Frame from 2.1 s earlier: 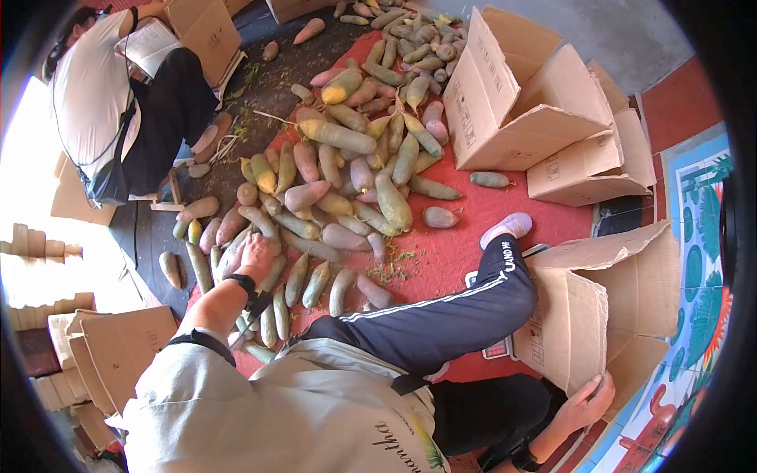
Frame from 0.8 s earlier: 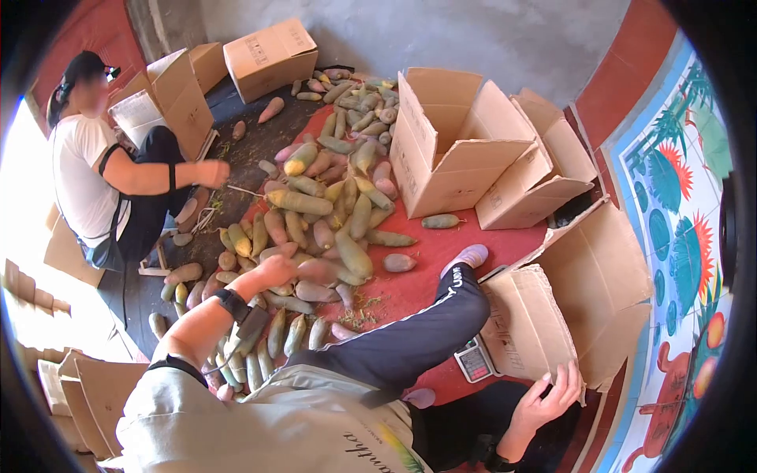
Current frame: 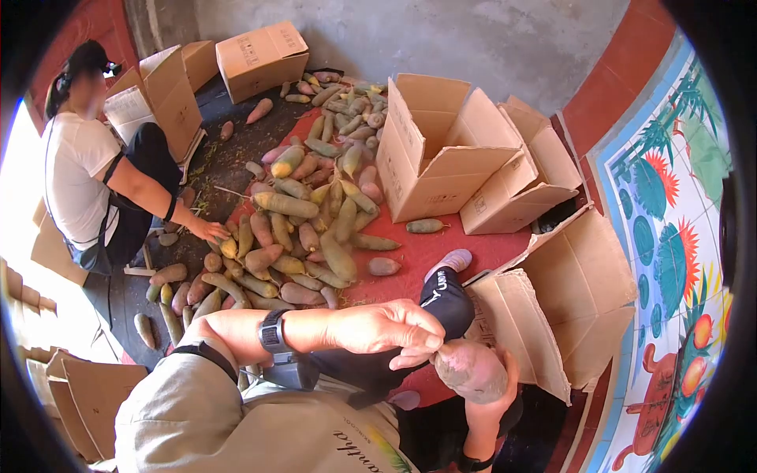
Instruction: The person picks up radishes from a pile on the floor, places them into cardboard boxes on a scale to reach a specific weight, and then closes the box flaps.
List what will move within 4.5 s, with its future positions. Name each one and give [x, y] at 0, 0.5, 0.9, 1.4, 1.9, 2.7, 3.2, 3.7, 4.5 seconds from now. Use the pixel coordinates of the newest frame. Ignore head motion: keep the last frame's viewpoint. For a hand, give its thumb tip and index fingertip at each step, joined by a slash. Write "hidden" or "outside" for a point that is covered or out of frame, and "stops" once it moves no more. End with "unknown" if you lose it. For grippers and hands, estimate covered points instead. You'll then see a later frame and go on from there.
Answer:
plump pink radish: [471, 370] [473, 359] [542, 355] [559, 350] hidden hidden hidden hidden hidden
left hand: [442, 339]/[407, 359] [436, 293]/[416, 316] [432, 291]/[431, 312] [348, 271]/[352, 278] [313, 285]/[312, 292] [273, 306]/[270, 305] [258, 309]/[246, 304] [250, 321]/[252, 310] [273, 354]/[285, 350]
right hand: [464, 372]/[506, 349] [458, 399]/[511, 368] [529, 399]/[574, 372] [560, 364]/[582, 356] [566, 364]/[567, 361] [555, 378]/[565, 370] [518, 391]/[526, 386] [513, 389]/[521, 384] [511, 390]/[518, 385]

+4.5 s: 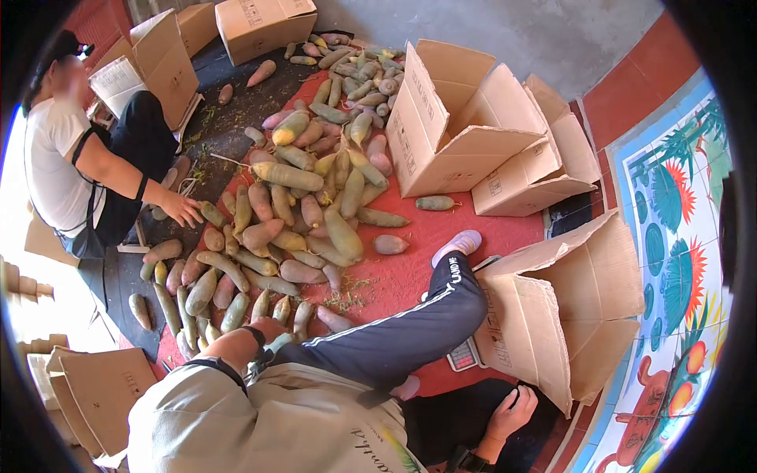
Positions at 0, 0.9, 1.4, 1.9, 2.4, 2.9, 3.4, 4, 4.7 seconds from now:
large green radish with yellow end: hidden hidden hidden hidden hidden hidden [390, 250] [457, 356] [512, 388]
left hand: [273, 336]/[284, 331] [283, 345]/[293, 342] [280, 347]/[291, 337] [275, 346]/[286, 341] [286, 342]/[285, 332] [305, 279]/[302, 259] [358, 241]/[353, 228] [416, 318]/[426, 308] [436, 339]/[458, 331]
right hand: [516, 391]/[522, 387] [515, 391]/[521, 386] [514, 390]/[520, 386] [515, 390]/[519, 386] [516, 390]/[519, 387] [517, 392]/[520, 389] [520, 391]/[524, 385] [482, 399]/[513, 376] [584, 416]/[584, 403]

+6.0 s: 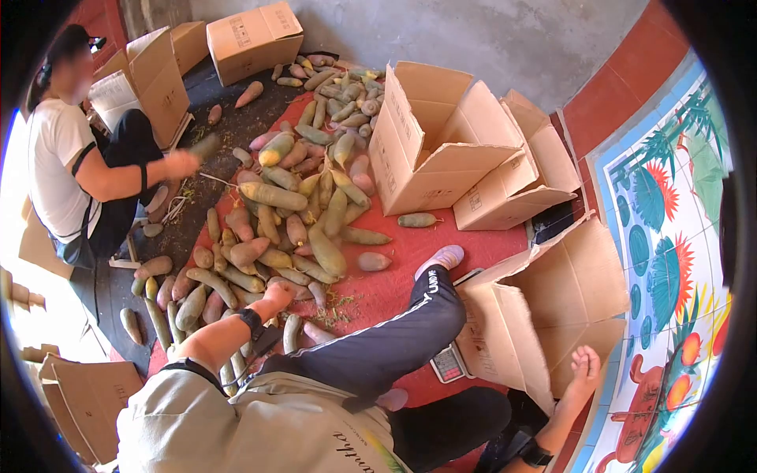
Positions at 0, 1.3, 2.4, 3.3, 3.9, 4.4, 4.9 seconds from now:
pinkish-grey radish: [250, 251] [254, 247] [300, 304] [430, 391] [576, 374] [528, 358] [537, 357]
left hand: [295, 291]/[292, 294] [248, 266]/[243, 242] [300, 316]/[288, 309] [408, 399]/[434, 378] [397, 316]/[410, 311] [350, 282]/[355, 285] [339, 286]/[343, 288]
right hand: [586, 356]/[584, 347] [535, 380]/[541, 372] [530, 381]/[537, 373] [446, 403]/[465, 378] [586, 409]/[603, 396] [554, 369]/[564, 360] [551, 363]/[566, 353]

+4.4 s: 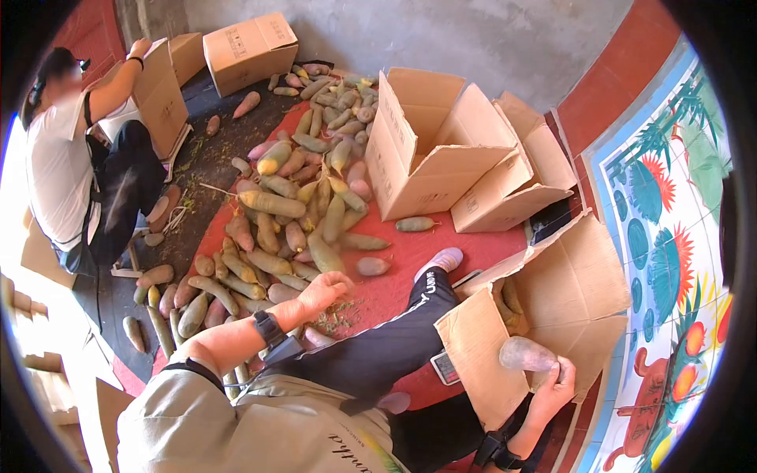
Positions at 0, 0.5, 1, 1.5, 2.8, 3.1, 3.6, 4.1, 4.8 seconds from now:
slender green radish: [293, 338] [293, 338] [293, 338] [293, 338] [293, 338] [293, 338] [293, 338] [287, 346] [330, 287]
left hand: [348, 285]/[353, 288] [338, 289]/[342, 292] [325, 293]/[328, 297] [308, 300]/[311, 303] [269, 321]/[268, 319] [274, 329]/[272, 321] [295, 330]/[300, 319] [283, 336]/[284, 329] [314, 290]/[304, 276]
right hand: [555, 365]/[565, 355] [551, 360]/[567, 349] [544, 377]/[557, 368] [532, 383]/[538, 374] [518, 392]/[529, 384] [507, 391]/[516, 384] [506, 391]/[512, 384] stops

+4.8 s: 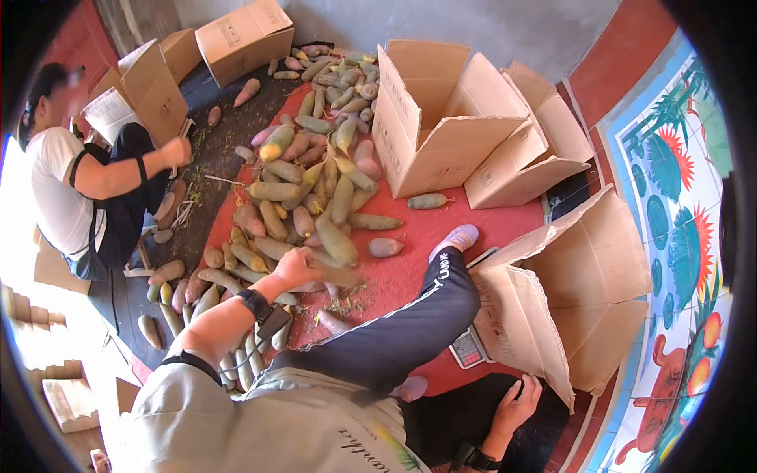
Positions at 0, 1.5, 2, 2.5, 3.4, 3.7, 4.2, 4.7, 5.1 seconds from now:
tapered pink radish: [335, 323] [335, 323] [335, 323] [335, 323] [327, 305] [328, 284] [431, 343] [447, 380] [579, 370]
left hand: [322, 277]/[312, 262] [339, 285]/[342, 285] [308, 296]/[307, 296] [319, 329]/[333, 319] [327, 309]/[316, 308] [323, 286]/[312, 293] [400, 341]/[399, 346] [420, 365]/[419, 374] [404, 321]/[411, 328]
right hand: [520, 383]/[527, 376] [593, 374]/[591, 362] [561, 384]/[574, 373] [560, 376]/[577, 370] [560, 376]/[578, 372] [559, 377]/[577, 371] [458, 390]/[495, 363] [448, 401]/[483, 372] [563, 399]/[603, 386]

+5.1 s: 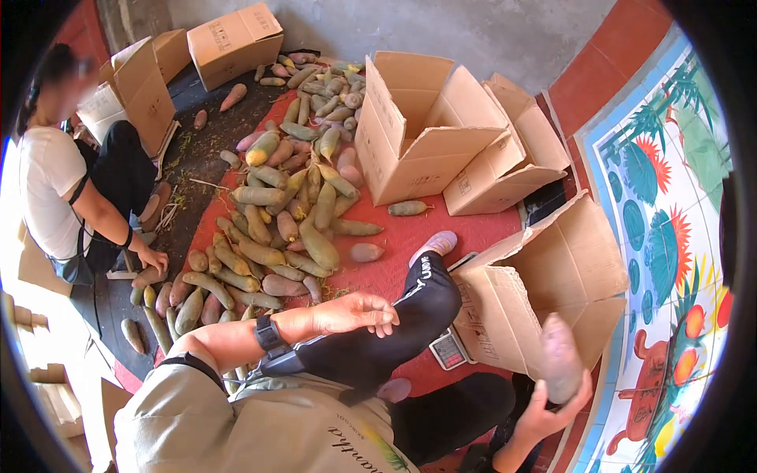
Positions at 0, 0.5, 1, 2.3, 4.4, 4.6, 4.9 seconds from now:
left hand: [391, 317]/[397, 325] [371, 302]/[374, 310] [362, 295]/[364, 305] [321, 281]/[325, 286] [297, 265]/[291, 254] [297, 255]/[290, 238] [295, 245]/[288, 231]
right hand: [548, 386]/[586, 372] [557, 361]/[582, 349] [560, 358]/[563, 353] [525, 389]/[534, 380] [508, 384]/[513, 377] unknown

